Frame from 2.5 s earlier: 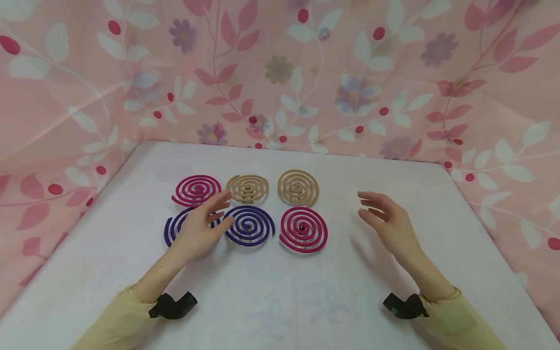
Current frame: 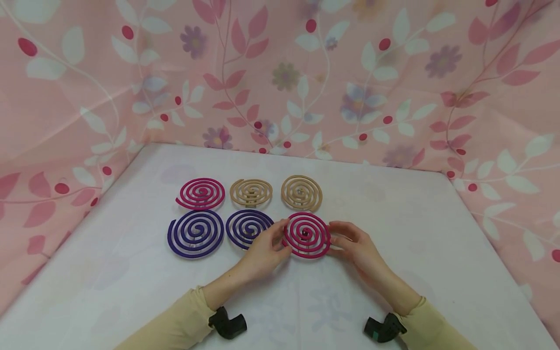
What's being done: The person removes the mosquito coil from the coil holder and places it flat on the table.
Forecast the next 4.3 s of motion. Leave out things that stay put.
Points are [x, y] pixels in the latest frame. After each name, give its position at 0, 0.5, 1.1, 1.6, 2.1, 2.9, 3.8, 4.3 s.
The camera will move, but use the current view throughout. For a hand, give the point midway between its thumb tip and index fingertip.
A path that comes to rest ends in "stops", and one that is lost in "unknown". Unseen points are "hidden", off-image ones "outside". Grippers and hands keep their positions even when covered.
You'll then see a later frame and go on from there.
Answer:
pink mosquito coil: [306, 235] [308, 234] [308, 232] [314, 226] [333, 210] [350, 190] [355, 179] [359, 181]
left hand: [289, 235] [288, 234] [289, 233] [292, 225] [308, 206] [330, 189] [341, 182] [345, 183]
right hand: [329, 231] [330, 230] [331, 229] [336, 221] [358, 206] [372, 191] [374, 181] [380, 181]

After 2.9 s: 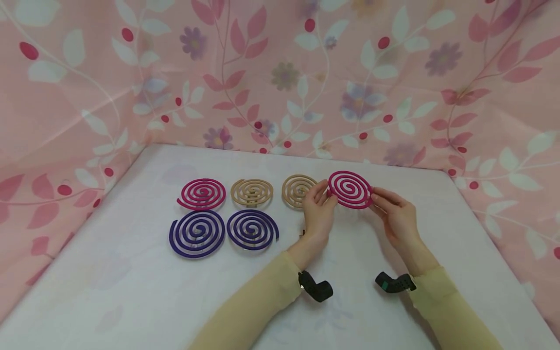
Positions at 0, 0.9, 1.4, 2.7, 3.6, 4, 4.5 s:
pink mosquito coil: [350, 190] [355, 178] [359, 180] [356, 186] stops
left hand: [330, 188] [341, 182] [345, 182] [343, 187] [344, 187] [344, 187] [335, 165]
right hand: [372, 190] [375, 180] [381, 180] [378, 184] [378, 185] [378, 185] [390, 167]

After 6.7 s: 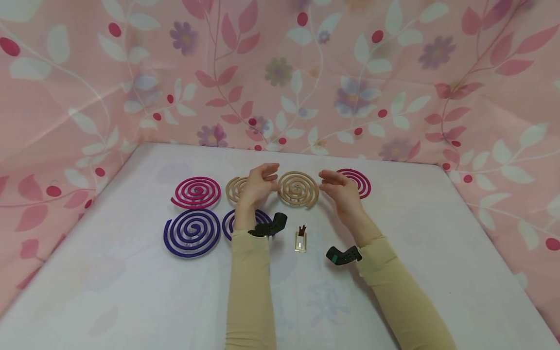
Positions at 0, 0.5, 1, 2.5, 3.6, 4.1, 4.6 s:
beige mosquito coil: [298, 189] [298, 189] [298, 189] [301, 182] [313, 172] [318, 170] [329, 176]
left hand: [277, 176] [282, 176] [282, 178] [284, 174] [293, 166] [297, 165] [309, 168]
right hand: [320, 178] [317, 184] [313, 187] [318, 182] [333, 170] [338, 167] [349, 175]

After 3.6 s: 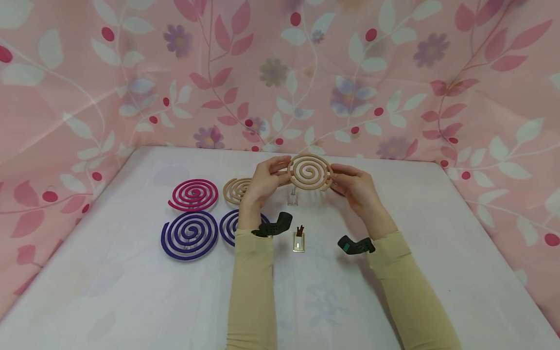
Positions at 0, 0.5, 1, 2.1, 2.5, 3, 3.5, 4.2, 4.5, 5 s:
beige mosquito coil: [310, 172] [314, 170] [326, 175] [360, 193] [362, 198] [360, 206] [360, 209] [360, 217] stops
left hand: [290, 167] [293, 165] [306, 168] [339, 192] [342, 196] [342, 201] [344, 205] [345, 214] stops
right hand: [329, 170] [335, 166] [346, 175] [382, 190] [382, 195] [379, 201] [379, 204] stops

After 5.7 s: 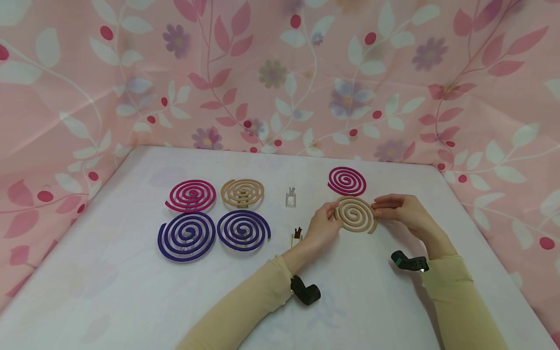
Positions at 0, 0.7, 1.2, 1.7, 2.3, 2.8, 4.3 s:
left hand: [339, 213] [339, 213] [340, 208] [338, 191] [306, 192] [226, 198] [220, 218]
right hand: [374, 207] [374, 207] [377, 197] [377, 178] [358, 178] [308, 182] [263, 219]

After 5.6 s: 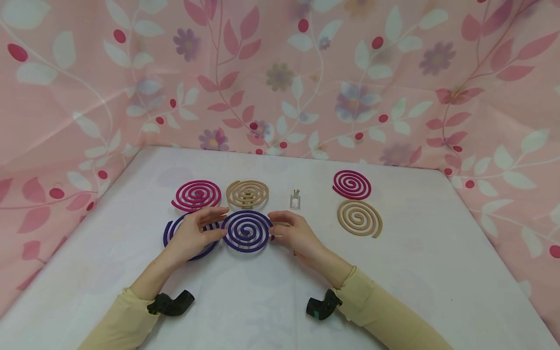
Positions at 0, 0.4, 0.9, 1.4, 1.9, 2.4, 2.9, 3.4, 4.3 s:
purple mosquito coil: [247, 231] [247, 231] [246, 230] [246, 228] [246, 225] [247, 224] [257, 220] [296, 222] [354, 233]
left hand: [224, 222] [225, 220] [224, 219] [223, 215] [223, 215] [224, 215] [233, 216] [270, 217] [333, 231]
right hand: [266, 223] [266, 223] [266, 223] [265, 222] [267, 220] [268, 219] [279, 215] [319, 217] [380, 231]

